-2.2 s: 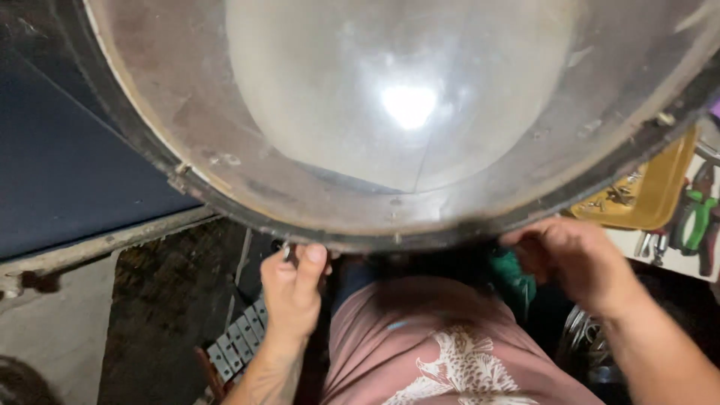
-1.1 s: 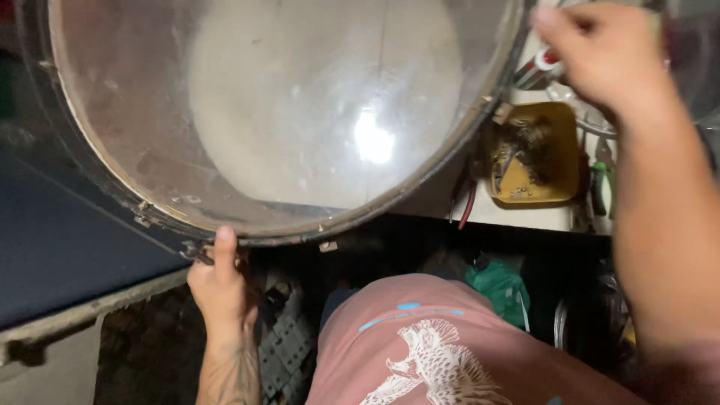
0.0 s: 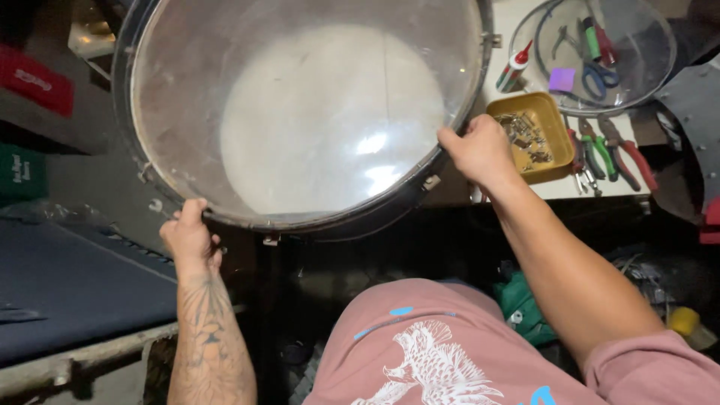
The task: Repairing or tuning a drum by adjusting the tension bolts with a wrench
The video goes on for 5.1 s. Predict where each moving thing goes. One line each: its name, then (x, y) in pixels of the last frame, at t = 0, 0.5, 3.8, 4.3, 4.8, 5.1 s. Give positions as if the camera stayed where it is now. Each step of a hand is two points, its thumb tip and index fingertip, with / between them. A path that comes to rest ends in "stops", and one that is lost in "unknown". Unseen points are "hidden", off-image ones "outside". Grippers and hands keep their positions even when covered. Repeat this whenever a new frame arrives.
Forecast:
large black drum with clear head: (304, 101) (305, 92) hidden (355, 121) stops
silver combination wrench: (169, 216) (128, 158) hidden hidden (297, 298) (347, 263)
left hand: (207, 201)/(193, 213) (166, 144)/(168, 153) unknown
right hand: (439, 133)/(464, 150) (400, 160)/(429, 175) (442, 144)/(449, 121) (505, 194)/(510, 194) outside (460, 211)/(458, 202)

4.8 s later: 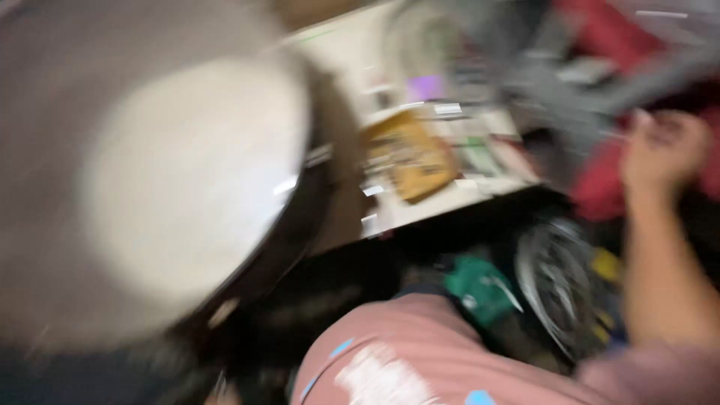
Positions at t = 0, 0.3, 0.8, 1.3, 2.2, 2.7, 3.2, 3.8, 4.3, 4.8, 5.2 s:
silver combination wrench: (221, 385) (233, 362) (247, 351) (257, 336) (244, 354) (236, 360) (236, 360) (262, 319) (190, 352) (258, 322) (203, 335)
left hand: (226, 383)/(225, 393) (239, 365)/(242, 357) (228, 337)/(241, 326) (233, 322)/(244, 316) (226, 342)/(235, 329) (225, 333)/(234, 326) (222, 345)/(229, 335) (234, 313)/(247, 309) (189, 363)/(190, 352) (232, 319)/(245, 311) (200, 342)/(208, 333)
right hand: (626, 118)/(644, 130) (325, 280)/(321, 271) (232, 318)/(228, 306) (240, 304)/(237, 297) (231, 314)/(226, 307) (237, 313)/(228, 305) (237, 312)/(228, 306) (256, 306)/(255, 297) (233, 316)/(225, 310) (268, 298)/(260, 292) (235, 314)/(231, 308)

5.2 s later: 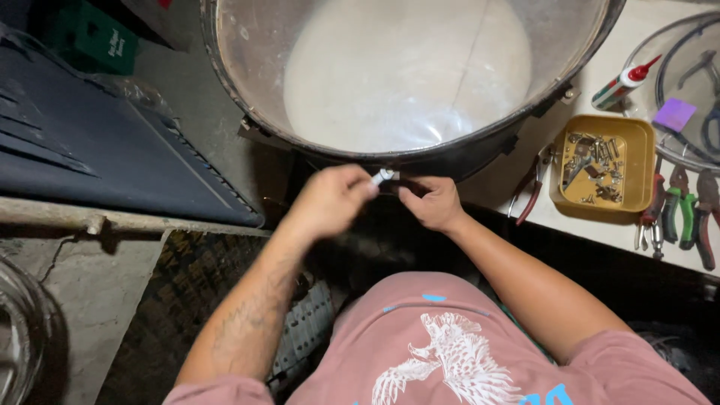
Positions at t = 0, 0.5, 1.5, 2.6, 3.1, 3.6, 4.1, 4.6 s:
silver combination wrench: (377, 180) (395, 217) (370, 175) (418, 206) (378, 174) (394, 214) (416, 208) (371, 177)
left hand: (375, 183)/(378, 182) (397, 197)/(397, 196) (370, 182)/(364, 179) (404, 180)/(406, 186) (376, 177)/(376, 180) (393, 188)/(394, 188) (403, 179)/(409, 185) (372, 184)/(374, 183)
right hand: (397, 185)/(396, 178) (396, 189)/(396, 175) (392, 189)/(394, 176) (401, 195)/(403, 183) (395, 189)/(398, 175) (394, 195)/(399, 174) (402, 201)/(405, 180) (395, 189)/(397, 175)

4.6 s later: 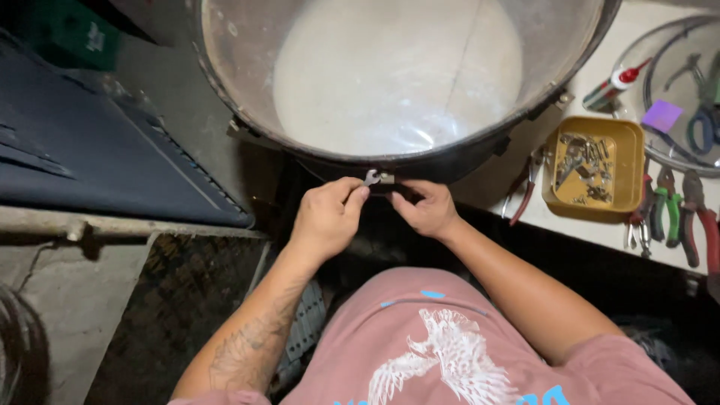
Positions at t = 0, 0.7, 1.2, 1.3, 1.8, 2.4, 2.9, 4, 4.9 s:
large black drum with clear head: (399, 79) (399, 79) (399, 79) (399, 79) (399, 79) (399, 79) (399, 79) (399, 79) (398, 11)
silver combination wrench: (367, 181) (420, 200) (372, 179) (369, 178) (407, 213) (376, 184) (372, 215) (375, 173) (260, 146)
left hand: (369, 189)/(370, 188) (398, 179)/(407, 186) (373, 181)/(356, 183) (370, 183)/(354, 186) (397, 189)/(400, 192) (377, 185)/(380, 190) (378, 193)/(381, 192) (369, 180)/(357, 178) (288, 133)/(279, 146)
right hand: (391, 193)/(393, 178) (405, 209)/(402, 188) (391, 195)/(396, 181) (390, 196)/(397, 182) (389, 206)/(396, 177) (390, 194)/(395, 177) (391, 197)/(393, 179) (391, 196)/(394, 177) (542, 123)/(562, 131)

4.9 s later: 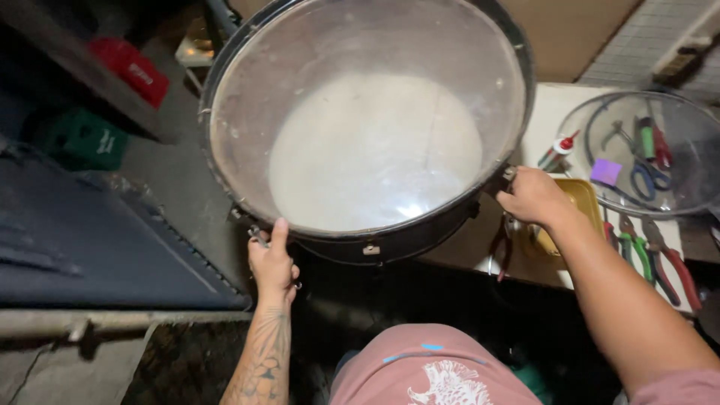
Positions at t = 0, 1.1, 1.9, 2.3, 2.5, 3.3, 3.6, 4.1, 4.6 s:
large black drum with clear head: (366, 126) (359, 148) (368, 129) (380, 138) (375, 153) (388, 191) (388, 200) (399, 200) (367, 161)
silver combination wrench: (260, 237) (207, 186) (227, 218) (250, 223) (255, 224) (345, 236) (349, 231) (347, 232) (389, 293)
left hand: (284, 224)/(276, 236) (235, 186)/(230, 193) (254, 205)/(237, 197) (270, 208)/(248, 200) (284, 213)/(259, 197) (365, 230)/(346, 219) (366, 228)/(346, 213) (372, 236)/(346, 208) (393, 295)/(391, 293)
right hand: (499, 194)/(518, 198) (426, 271)/(450, 280) (482, 246)/(500, 225) (450, 230)/(464, 204) (451, 225)/(463, 202) (468, 193)/(471, 190) (476, 193)/(471, 189) (472, 220)/(476, 198) (441, 259)/(440, 250)

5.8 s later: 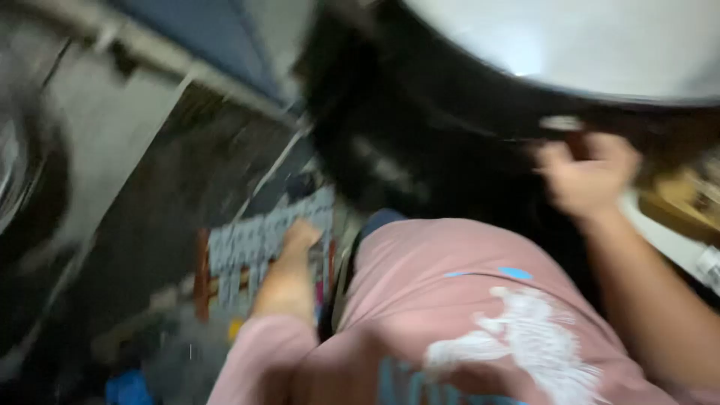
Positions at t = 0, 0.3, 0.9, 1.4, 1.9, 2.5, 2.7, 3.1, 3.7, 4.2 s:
silver combination wrench: (321, 210) (305, 216) (363, 139) (420, 133) (541, 168) (530, 130) (540, 89) (540, 171) (599, 153) (543, 105)
left hand: (319, 233)/(309, 228) (300, 227)/(296, 229) (360, 150)/(343, 138) (417, 144)/(424, 140) (552, 138)/(549, 135) (541, 129)/(535, 129) (527, 100)/(517, 90) (554, 142)/(545, 138) (586, 121)/(579, 128) (533, 119)/(532, 104)
right hand: (544, 139)/(558, 148) (499, 227)/(505, 219) (488, 325)/(524, 330) (531, 181)/(533, 184) (551, 121)/(551, 135) (530, 121)/(536, 108) (537, 118)/(547, 105) (536, 119)/(541, 111) (520, 127)/(522, 128) (545, 118)/(557, 99)

